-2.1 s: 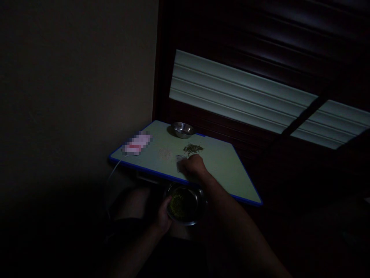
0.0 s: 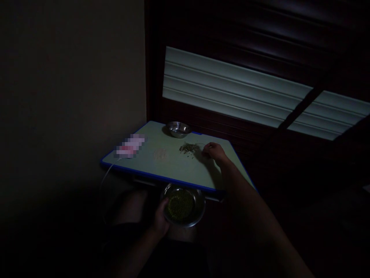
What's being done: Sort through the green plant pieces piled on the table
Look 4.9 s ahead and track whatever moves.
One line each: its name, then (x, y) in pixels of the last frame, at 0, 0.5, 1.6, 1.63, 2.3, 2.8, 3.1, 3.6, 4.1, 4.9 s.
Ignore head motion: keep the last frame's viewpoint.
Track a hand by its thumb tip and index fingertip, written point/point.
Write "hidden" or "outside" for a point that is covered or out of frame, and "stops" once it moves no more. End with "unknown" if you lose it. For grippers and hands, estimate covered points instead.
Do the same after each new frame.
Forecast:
clear semicircular plastic scraper: (201, 148) (198, 151) (195, 154) (195, 154) (196, 153) (195, 153) (195, 153) (193, 155) (199, 154) (192, 168)
right hand: (203, 151)/(205, 149) (203, 154)/(201, 152) (199, 154)/(197, 154) (199, 154)/(197, 153) (199, 155)/(198, 154) (198, 155)/(197, 155) (197, 154)/(196, 154) (195, 158)/(195, 157) (202, 151)/(202, 154) (192, 167)/(196, 167)

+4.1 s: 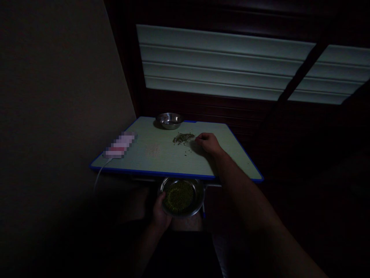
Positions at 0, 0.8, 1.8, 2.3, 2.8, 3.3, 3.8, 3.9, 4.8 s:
clear semicircular plastic scraper: (194, 143) (186, 158) (183, 167) (187, 144) (200, 136) (200, 135) (195, 137) (194, 137) (190, 141)
right hand: (195, 140)/(196, 142) (186, 158)/(190, 157) (185, 167)/(187, 165) (192, 143)/(195, 142) (205, 139)/(203, 137) (201, 137)/(200, 135) (196, 138)/(195, 136) (197, 139)/(195, 137) (196, 142)/(190, 141)

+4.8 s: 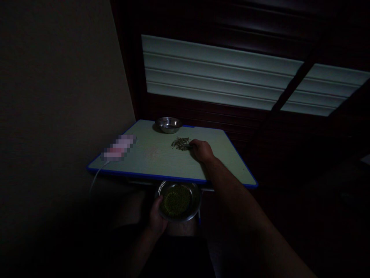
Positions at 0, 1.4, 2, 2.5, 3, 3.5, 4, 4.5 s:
clear semicircular plastic scraper: (188, 145) (199, 146) (197, 147) (196, 148) stops
right hand: (194, 147)/(188, 145) (204, 146)/(201, 145) (202, 146)/(199, 147) (200, 148)/(197, 148) stops

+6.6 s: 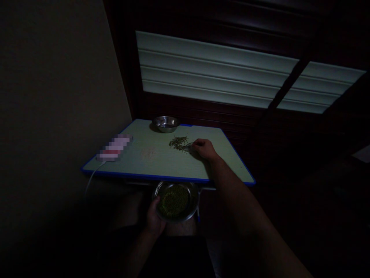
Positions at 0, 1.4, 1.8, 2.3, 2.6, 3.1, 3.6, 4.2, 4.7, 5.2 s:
clear semicircular plastic scraper: (190, 147) (185, 151) (191, 145) (188, 153) (185, 158) (181, 165) (179, 171) (178, 167) (192, 147) (194, 143)
left hand: (159, 194)/(164, 190) (159, 195)/(164, 190) (159, 194)/(164, 190) (159, 195)/(164, 190) (159, 194)/(165, 190) (161, 192)/(166, 187) (164, 188)/(169, 184) (164, 187)/(168, 184) (166, 190)/(170, 186) (164, 193)/(168, 189)
right hand: (193, 146)/(192, 147) (186, 150)/(188, 150) (192, 145)/(193, 148) (190, 153)/(191, 150) (185, 157)/(185, 154) (181, 165)/(181, 161) (178, 169)/(177, 166) (180, 167)/(179, 162) (193, 145)/(196, 147) (199, 143)/(197, 144)

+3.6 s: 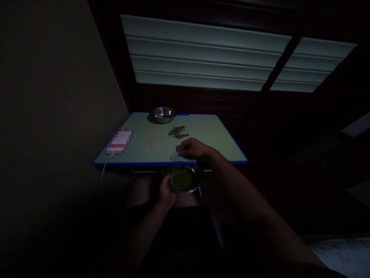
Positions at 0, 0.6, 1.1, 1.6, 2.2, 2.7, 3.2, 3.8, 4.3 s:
clear semicircular plastic scraper: (181, 157) (180, 154) (191, 135) (192, 131) (193, 129) (192, 132) (192, 135) (193, 135) (198, 134)
right hand: (180, 155)/(179, 153) (182, 153)/(181, 149) (192, 133)/(195, 134) (197, 131)/(196, 131) (197, 130)/(195, 129) (196, 133)/(194, 132) (196, 135)/(193, 134) (198, 136)/(194, 134) (202, 134)/(200, 134)

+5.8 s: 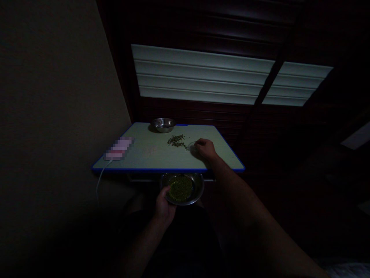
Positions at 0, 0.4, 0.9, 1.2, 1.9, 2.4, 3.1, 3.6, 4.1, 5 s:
clear semicircular plastic scraper: (193, 146) (193, 146) (193, 146) (190, 147) (185, 151) (181, 157) (181, 163) (181, 164) (181, 163) (192, 144)
right hand: (196, 145)/(194, 145) (195, 146)/(193, 146) (195, 145)/(193, 146) (193, 147)/(191, 146) (188, 151)/(190, 151) (184, 158)/(187, 157) (184, 164)/(186, 164) (185, 165)/(186, 165) (184, 164)/(188, 163) (194, 144)/(193, 145)

